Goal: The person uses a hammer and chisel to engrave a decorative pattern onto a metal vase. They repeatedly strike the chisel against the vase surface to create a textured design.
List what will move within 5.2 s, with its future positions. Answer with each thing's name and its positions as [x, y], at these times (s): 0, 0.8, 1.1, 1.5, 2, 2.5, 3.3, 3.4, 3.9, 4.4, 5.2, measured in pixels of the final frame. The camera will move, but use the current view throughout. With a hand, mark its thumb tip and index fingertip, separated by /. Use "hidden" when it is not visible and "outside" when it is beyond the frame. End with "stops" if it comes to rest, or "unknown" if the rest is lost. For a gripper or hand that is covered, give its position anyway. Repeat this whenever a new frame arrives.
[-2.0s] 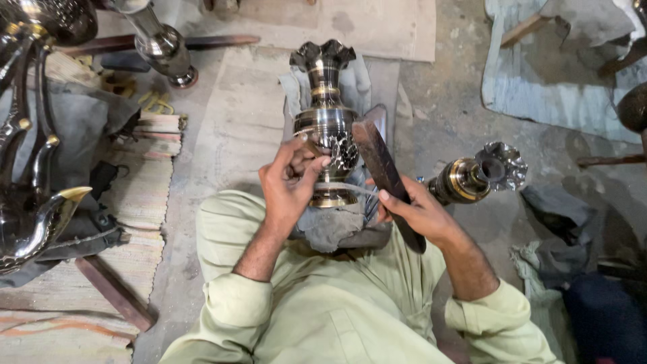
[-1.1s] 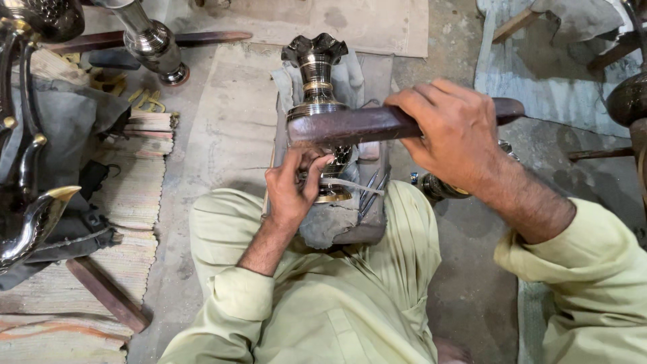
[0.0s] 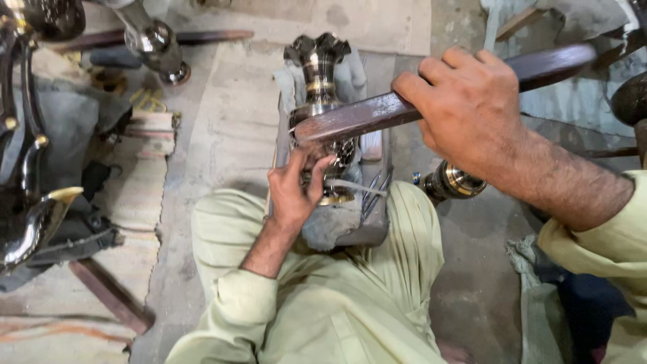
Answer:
dark wooden mallet stick: [443, 95] [444, 93] [425, 97] [449, 97] [458, 104] [437, 127] [451, 116] [442, 108] [452, 121] [453, 116] [429, 189]
wooden-handled chisel: [307, 158] [313, 158] [316, 153] [304, 158] [290, 164] [338, 139] [337, 138] [342, 139] [340, 142] [338, 139] [270, 169]
left hand: [326, 158]/[316, 145] [329, 161]/[318, 151] [325, 161]/[317, 146] [332, 164]/[323, 157] [311, 144]/[298, 130] [343, 154]/[338, 128] [344, 152]/[337, 132] [345, 152]/[340, 128] [344, 157]/[339, 134] [339, 157]/[334, 133] [296, 163]/[285, 151]
right hand: [421, 101]/[410, 86] [422, 103]/[409, 90] [424, 106]/[408, 87] [425, 107]/[408, 90] [443, 119]/[427, 96] [433, 138]/[432, 118] [447, 125]/[442, 106] [442, 122]/[442, 106] [445, 128]/[443, 101] [449, 127]/[451, 103] [407, 199]/[414, 192]

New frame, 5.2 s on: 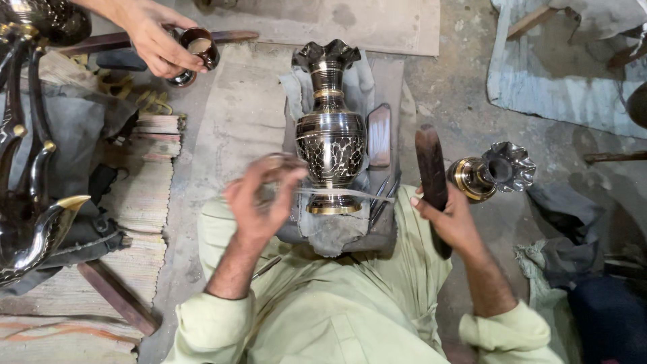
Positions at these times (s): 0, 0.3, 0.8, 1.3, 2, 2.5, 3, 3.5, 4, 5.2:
dark wooden mallet stick: [435, 190] [414, 247] [408, 251] [409, 249] [430, 203] [426, 163] [418, 162] [406, 171] [418, 165] [441, 166]
wooden-handled chisel: [273, 174] [221, 154] [232, 185] [251, 184] [362, 146] [364, 144] [335, 117] [344, 120] [365, 148] [366, 146]
left hand: [298, 167]/[287, 156] [227, 153]/[223, 144] [240, 181]/[234, 181] [260, 189]/[259, 181] [361, 163]/[366, 136] [360, 160]/[360, 139] [339, 128]/[341, 120] [352, 137]/[350, 121] [349, 159]/[367, 138] [359, 159]/[370, 138]
right hand: [413, 200]/[420, 193] [397, 229]/[402, 231] [393, 240]/[406, 233] [394, 237]/[402, 232] [421, 209]/[411, 193] [420, 182]/[435, 164] [409, 189]/[422, 177] [398, 200]/[406, 186] [417, 186]/[429, 166] [436, 170]/[448, 150]

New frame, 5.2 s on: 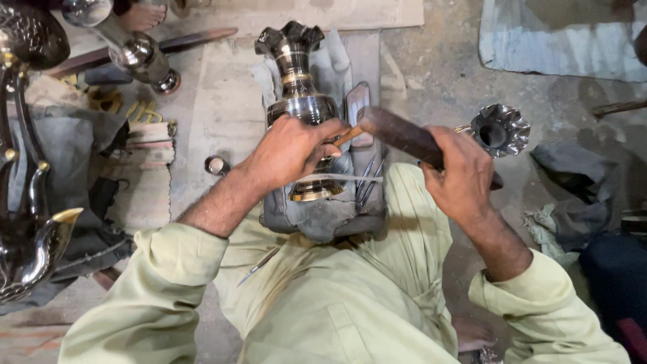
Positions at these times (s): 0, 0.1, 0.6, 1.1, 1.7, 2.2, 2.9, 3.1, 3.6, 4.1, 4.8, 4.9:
dark wooden mallet stick: [427, 148] [434, 132] [424, 148] [425, 136] [437, 152] [407, 166] [431, 115] [429, 109] [427, 125] [422, 124] [437, 128] [437, 138]
wooden-handled chisel: [342, 139] [341, 141] [341, 141] [341, 142] [343, 142] [332, 120] [344, 122] [343, 123] [344, 126] [340, 127] [345, 129] [343, 123]
left hand: [336, 153]/[344, 130] [334, 152]/[344, 129] [324, 151]/[347, 128] [328, 153]/[344, 132] [334, 153]/[339, 131] [332, 138]/[333, 106] [335, 138]/[341, 115] [338, 139]/[342, 114] [335, 141]/[342, 118] [328, 141]/[343, 119] [328, 137]/[348, 118] [336, 139]/[347, 117]
right hand: [422, 152]/[431, 130] [420, 150]/[434, 132] [420, 151]/[433, 134] [428, 156]/[437, 134] [433, 166]/[432, 134] [394, 179]/[391, 160] [429, 140]/[431, 109] [423, 136]/[431, 108] [424, 133]/[439, 115] [422, 137]/[433, 116] [427, 146]/[445, 126] [431, 152]/[435, 127]

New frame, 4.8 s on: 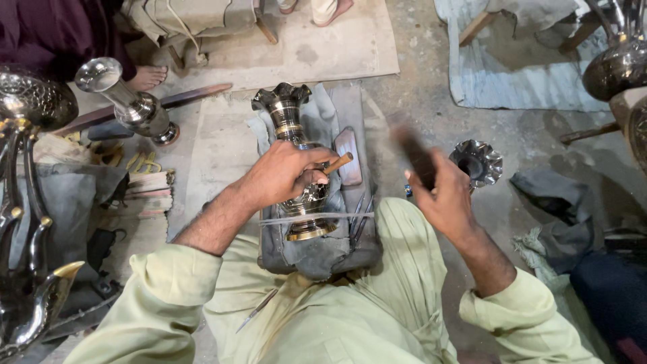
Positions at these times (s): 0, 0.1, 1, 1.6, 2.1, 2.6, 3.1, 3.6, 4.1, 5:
dark wooden mallet stick: [417, 160] [417, 170] [390, 161] [403, 139] [406, 116] [413, 139] [404, 123] [413, 149] [388, 148] [392, 131]
wooden-handled chisel: [334, 166] [332, 161] [318, 166] [317, 168] [317, 170] [318, 170] [315, 162] [287, 164] [317, 178] [315, 178]
left hand: [319, 174]/[336, 156] [326, 175]/[335, 155] [318, 181]/[314, 157] [315, 181]/[309, 165] [315, 182]/[311, 162] [317, 183]/[313, 163] [316, 179]/[310, 156] [308, 169]/[296, 149] [319, 188]/[312, 171] [320, 188]/[311, 176]
right hand: [410, 176]/[423, 158] [414, 182]/[415, 159] [389, 172]/[393, 153] [404, 147]/[392, 124] [399, 142]/[400, 118] [409, 147]/[400, 125] [410, 139]/[410, 114] [412, 157]/[400, 133] [392, 157]/[391, 137] [400, 148]/[391, 126]

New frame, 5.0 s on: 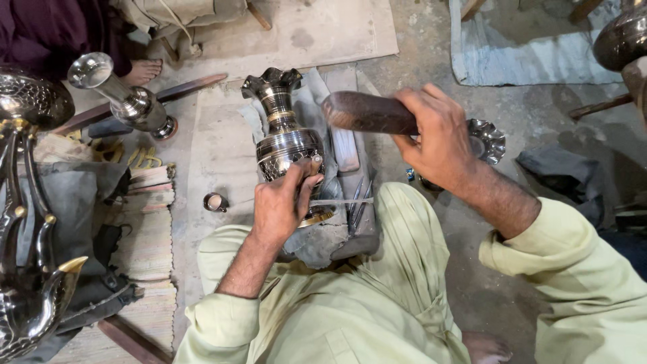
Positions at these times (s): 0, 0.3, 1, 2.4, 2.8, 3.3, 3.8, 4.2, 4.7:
dark wooden mallet stick: [389, 116] [412, 124] [388, 123] [356, 214] [347, 220] [398, 207] [404, 167] [414, 151] [409, 164]
wooden-handled chisel: [312, 168] [312, 170] [314, 169] [280, 181] [273, 172] [329, 148] [336, 151] [337, 152] [338, 158]
left hand: [318, 178]/[308, 166] [318, 179]/[309, 163] [319, 179]/[311, 160] [295, 182]/[281, 174] [285, 176]/[274, 164] [325, 165]/[333, 139] [330, 166]/[340, 140] [332, 169]/[340, 143] [327, 172]/[337, 150]
right hand: [398, 134]/[388, 111] [404, 133]/[391, 113] [403, 131]/[394, 111] [349, 222]/[346, 201] [342, 229]/[348, 214] [386, 214]/[378, 196] [398, 175]/[412, 160] [403, 172]/[417, 155] [406, 177]/[414, 158]

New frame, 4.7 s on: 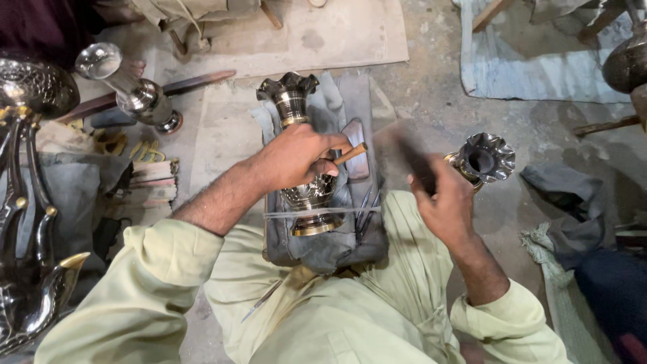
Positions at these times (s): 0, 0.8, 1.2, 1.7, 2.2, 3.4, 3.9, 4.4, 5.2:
dark wooden mallet stick: [417, 164] [412, 176] [420, 160] [394, 185] [402, 171] [407, 176] [422, 174] [408, 179] [408, 169]
right hand: [413, 177]/[422, 158] [411, 189]/[420, 170] [413, 179]/[426, 160] [401, 205]/[407, 188] [400, 189]/[413, 172] [406, 188]/[420, 172] [407, 191]/[421, 176] [408, 191]/[422, 178] [394, 190]/[404, 177]

